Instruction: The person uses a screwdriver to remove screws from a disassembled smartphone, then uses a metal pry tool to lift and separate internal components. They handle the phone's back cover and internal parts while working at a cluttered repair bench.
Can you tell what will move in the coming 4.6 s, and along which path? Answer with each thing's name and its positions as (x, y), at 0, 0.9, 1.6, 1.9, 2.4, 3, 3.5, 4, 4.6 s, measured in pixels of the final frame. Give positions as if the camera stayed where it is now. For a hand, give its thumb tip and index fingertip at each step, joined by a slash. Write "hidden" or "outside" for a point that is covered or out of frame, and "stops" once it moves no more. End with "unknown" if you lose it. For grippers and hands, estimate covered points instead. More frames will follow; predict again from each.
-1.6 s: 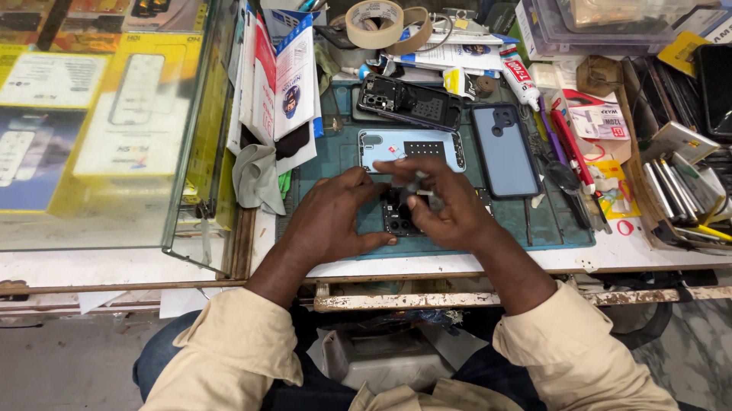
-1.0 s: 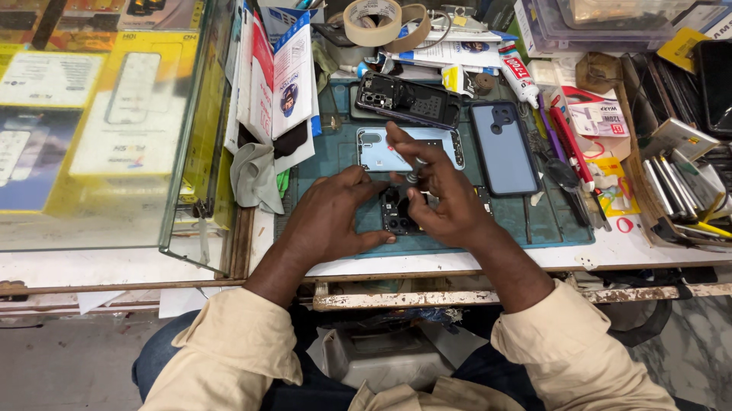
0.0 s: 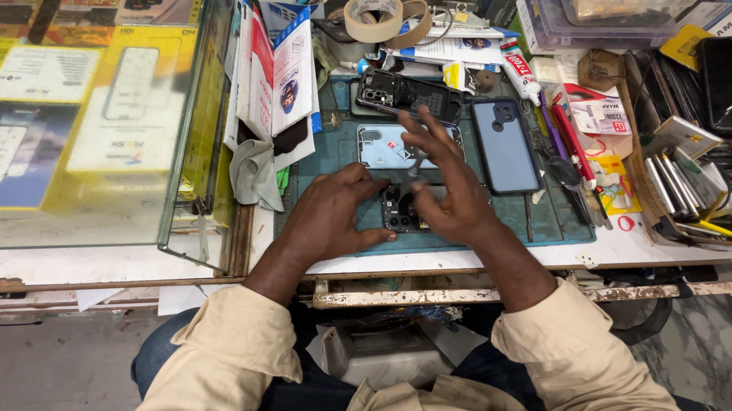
grey precision screwdriver: (413, 176) (414, 177) (460, 134) (465, 127) (453, 146) (402, 199) (398, 210) (397, 216) (402, 209)
right hand: (423, 187)/(405, 140) (418, 186)/(410, 140) (441, 143)/(471, 93) (450, 123)/(463, 114) (425, 157)/(445, 125) (388, 220)/(388, 174) (382, 235)/(388, 187) (389, 230)/(384, 193) (391, 220)/(387, 184)

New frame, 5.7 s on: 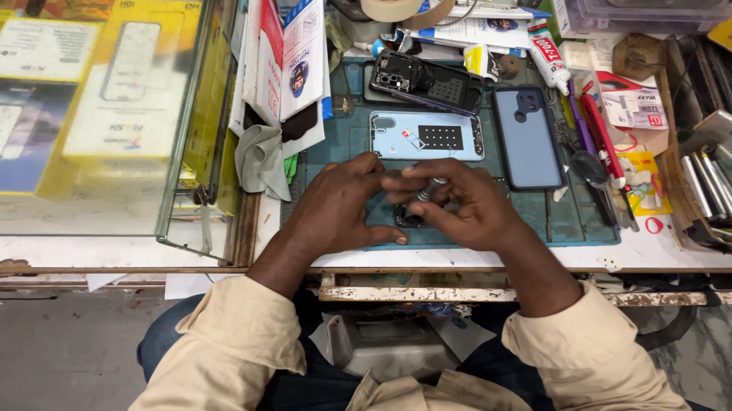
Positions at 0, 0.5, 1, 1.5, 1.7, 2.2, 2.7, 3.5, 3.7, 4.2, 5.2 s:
grey precision screwdriver: (423, 196) (421, 195) (419, 196) (417, 193) (422, 192) (490, 119) (493, 118) (407, 185) (409, 184) (407, 190) (404, 196)
right hand: (415, 210)/(404, 175) (417, 205)/(404, 157) (419, 213)/(405, 169) (415, 214)/(412, 149) (422, 208)/(419, 140) (472, 121)/(495, 104) (483, 106)/(499, 99) (401, 197)/(399, 151) (402, 196)/(402, 149) (395, 205)/(399, 160) (401, 205)/(395, 173)

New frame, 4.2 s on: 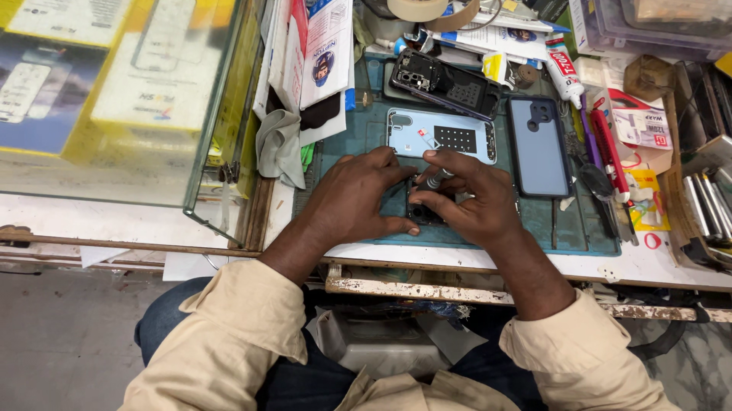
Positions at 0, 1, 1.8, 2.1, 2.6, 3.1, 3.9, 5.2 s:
grey precision screwdriver: (431, 184) (432, 188) (427, 185) (427, 186) (429, 181) (433, 176) (435, 172) (503, 127)
right hand: (417, 198)/(428, 153) (426, 197)/(426, 164) (416, 201)/(425, 151) (426, 196)/(426, 153) (440, 185)/(429, 139) (438, 187)/(434, 137) (444, 190)/(432, 137) (492, 122)/(503, 117)

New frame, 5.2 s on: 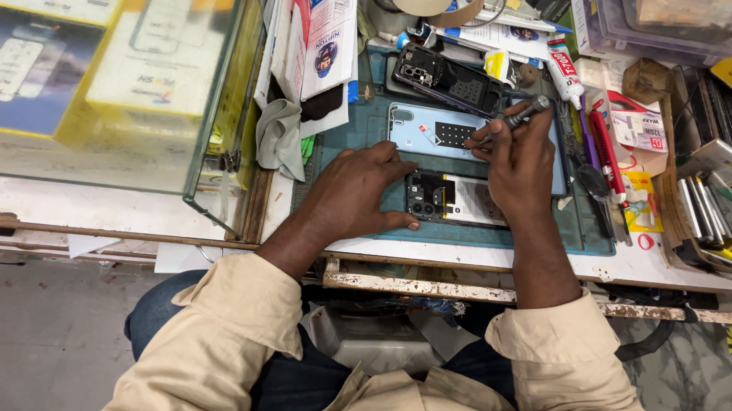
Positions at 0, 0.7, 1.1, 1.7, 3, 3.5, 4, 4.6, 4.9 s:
grey precision screwdriver: (508, 123) (506, 134) (438, 165) (433, 166) (432, 170) (427, 173) (435, 162) stops
right hand: (497, 118)/(508, 114) (478, 134)/(500, 117) (425, 174)/(444, 130) (416, 177)/(437, 134) (422, 178)/(429, 140) (418, 181)/(429, 143) (420, 174)/(433, 125) stops

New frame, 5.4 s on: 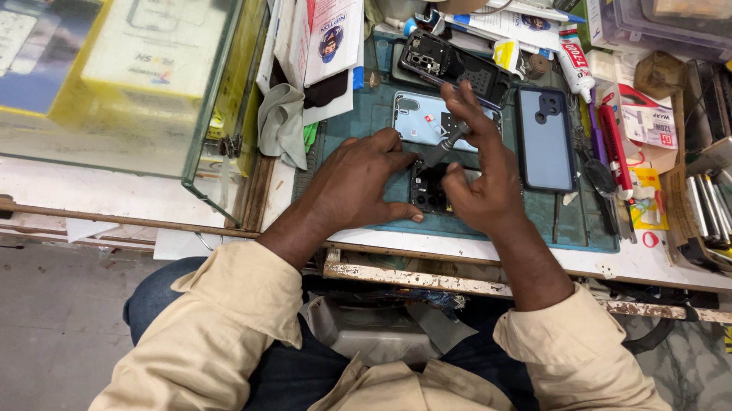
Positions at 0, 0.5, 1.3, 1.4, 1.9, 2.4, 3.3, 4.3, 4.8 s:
grey precision screwdriver: (445, 145) (444, 150) (471, 135) (448, 147) (487, 127) (522, 113) (444, 126) (442, 133) (445, 136)
left hand: (415, 225)/(411, 158) (415, 226)/(410, 157) (414, 225)/(412, 157) (411, 224)/(407, 162) (412, 225)/(408, 160) (411, 224)/(408, 161) (406, 213)/(405, 160) (413, 215)/(413, 156) (413, 220)/(410, 164)
right hand: (454, 167)/(450, 105) (452, 162)/(445, 113) (454, 145)/(500, 84) (435, 162)/(464, 101) (468, 138)/(506, 90) (509, 109)/(520, 105) (428, 138)/(450, 90) (427, 142)/(434, 101) (433, 146)/(437, 102)

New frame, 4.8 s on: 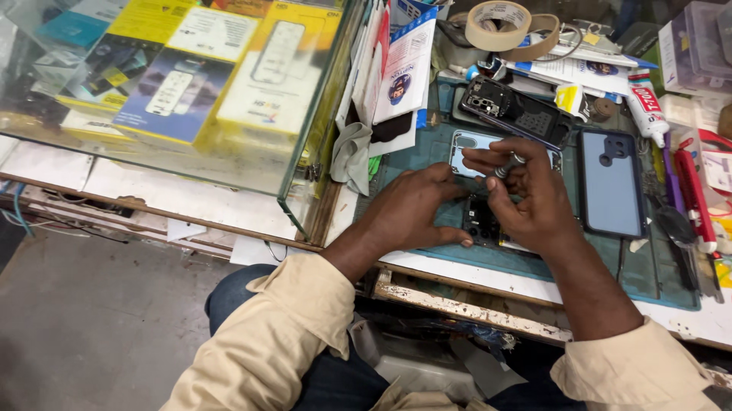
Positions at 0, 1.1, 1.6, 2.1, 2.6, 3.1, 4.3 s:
grey precision screwdriver: (499, 174) (500, 177) (505, 176) (510, 175) stops
left hand: (464, 247)/(465, 196) (471, 267)/(464, 208) unknown

